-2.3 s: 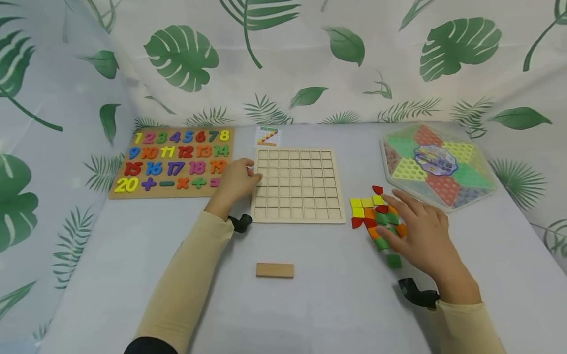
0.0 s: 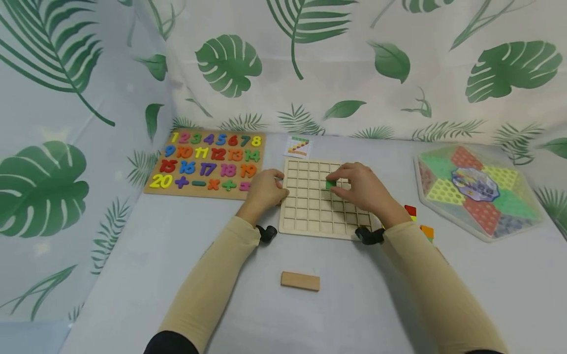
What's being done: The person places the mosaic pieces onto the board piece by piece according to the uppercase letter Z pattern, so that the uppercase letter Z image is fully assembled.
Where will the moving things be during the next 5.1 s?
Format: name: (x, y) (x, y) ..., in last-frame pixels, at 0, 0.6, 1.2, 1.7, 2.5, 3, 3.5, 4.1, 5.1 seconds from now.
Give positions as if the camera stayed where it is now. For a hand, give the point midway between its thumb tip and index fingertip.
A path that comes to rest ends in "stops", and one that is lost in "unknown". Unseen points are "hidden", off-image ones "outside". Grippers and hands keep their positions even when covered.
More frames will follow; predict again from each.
green square tile: (330, 184) (303, 167) stops
green square tile: (426, 254) (426, 254) (426, 254) (426, 254) hidden hidden (423, 253) (423, 254) (358, 190)
right hand: (338, 186) (309, 166) (310, 165) (313, 166) (366, 205) (418, 248) (431, 257) (429, 259) (367, 192)

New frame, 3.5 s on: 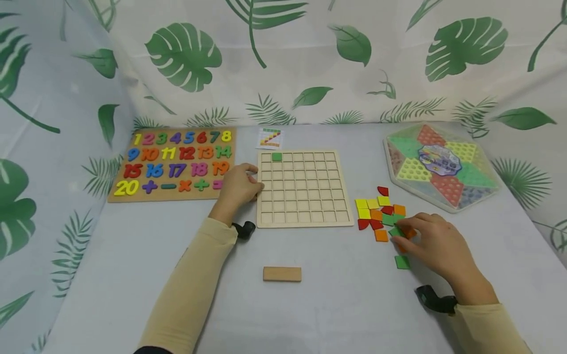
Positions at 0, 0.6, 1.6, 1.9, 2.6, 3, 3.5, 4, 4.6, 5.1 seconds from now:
green square tile: (395, 232) (396, 233) (330, 178) (306, 163) (287, 158) stops
right hand: (403, 235) (401, 237) (339, 179) (315, 164) (295, 158) (295, 157) (309, 162) (352, 197) (403, 251) (407, 264)

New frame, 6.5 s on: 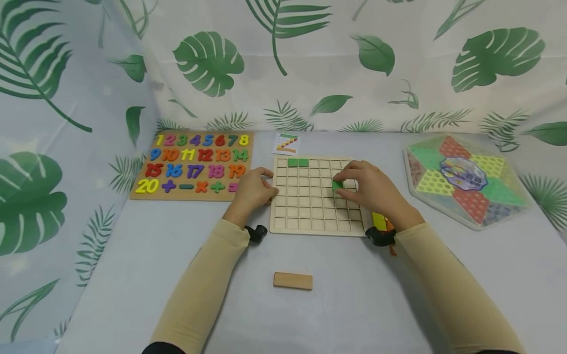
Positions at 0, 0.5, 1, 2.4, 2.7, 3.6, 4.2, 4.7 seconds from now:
green square tile: (338, 185) (317, 167) (314, 162) stops
right hand: (345, 188) (325, 168) (322, 163) (385, 207) (407, 223) (421, 237) stops

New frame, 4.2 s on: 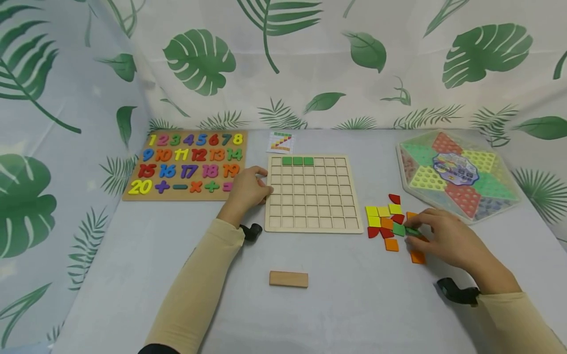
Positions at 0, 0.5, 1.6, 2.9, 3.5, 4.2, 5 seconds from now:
green square tile: (412, 232) (412, 232) (325, 162) (319, 161) stops
green square tile: (399, 229) (399, 229) (399, 229) (399, 229) (399, 229) (399, 229) (383, 208)
right hand: (413, 235) (413, 236) (331, 164) (340, 167) (377, 204) (405, 233) (391, 210)

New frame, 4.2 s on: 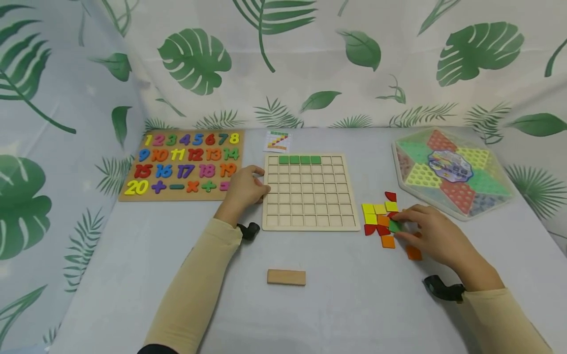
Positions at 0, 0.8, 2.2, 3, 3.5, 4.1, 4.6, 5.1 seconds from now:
green square tile: (395, 226) (380, 205) (326, 159) stops
red quarter-circle tile: (391, 196) hidden hidden hidden (389, 194) (382, 190) (378, 188) (337, 171)
right hand: (401, 230) (388, 208) (334, 159) (373, 179) (394, 194) (385, 193) (382, 193) (344, 175)

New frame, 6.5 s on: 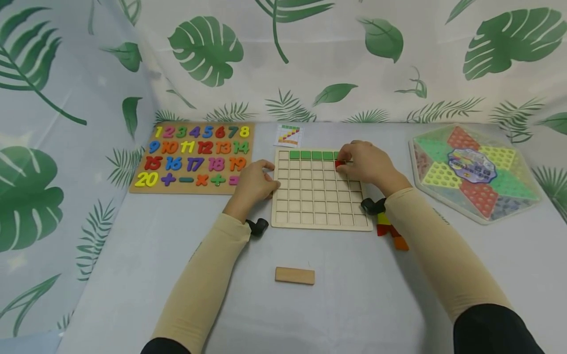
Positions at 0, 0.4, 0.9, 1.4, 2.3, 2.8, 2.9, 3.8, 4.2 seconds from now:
yellow square tile: hidden hidden hidden (406, 205) (357, 177) (333, 165) (330, 164) stops
right hand: (348, 166) (373, 180) (405, 203) (409, 206) (364, 179) (339, 166) (336, 165) (338, 166) (361, 182)

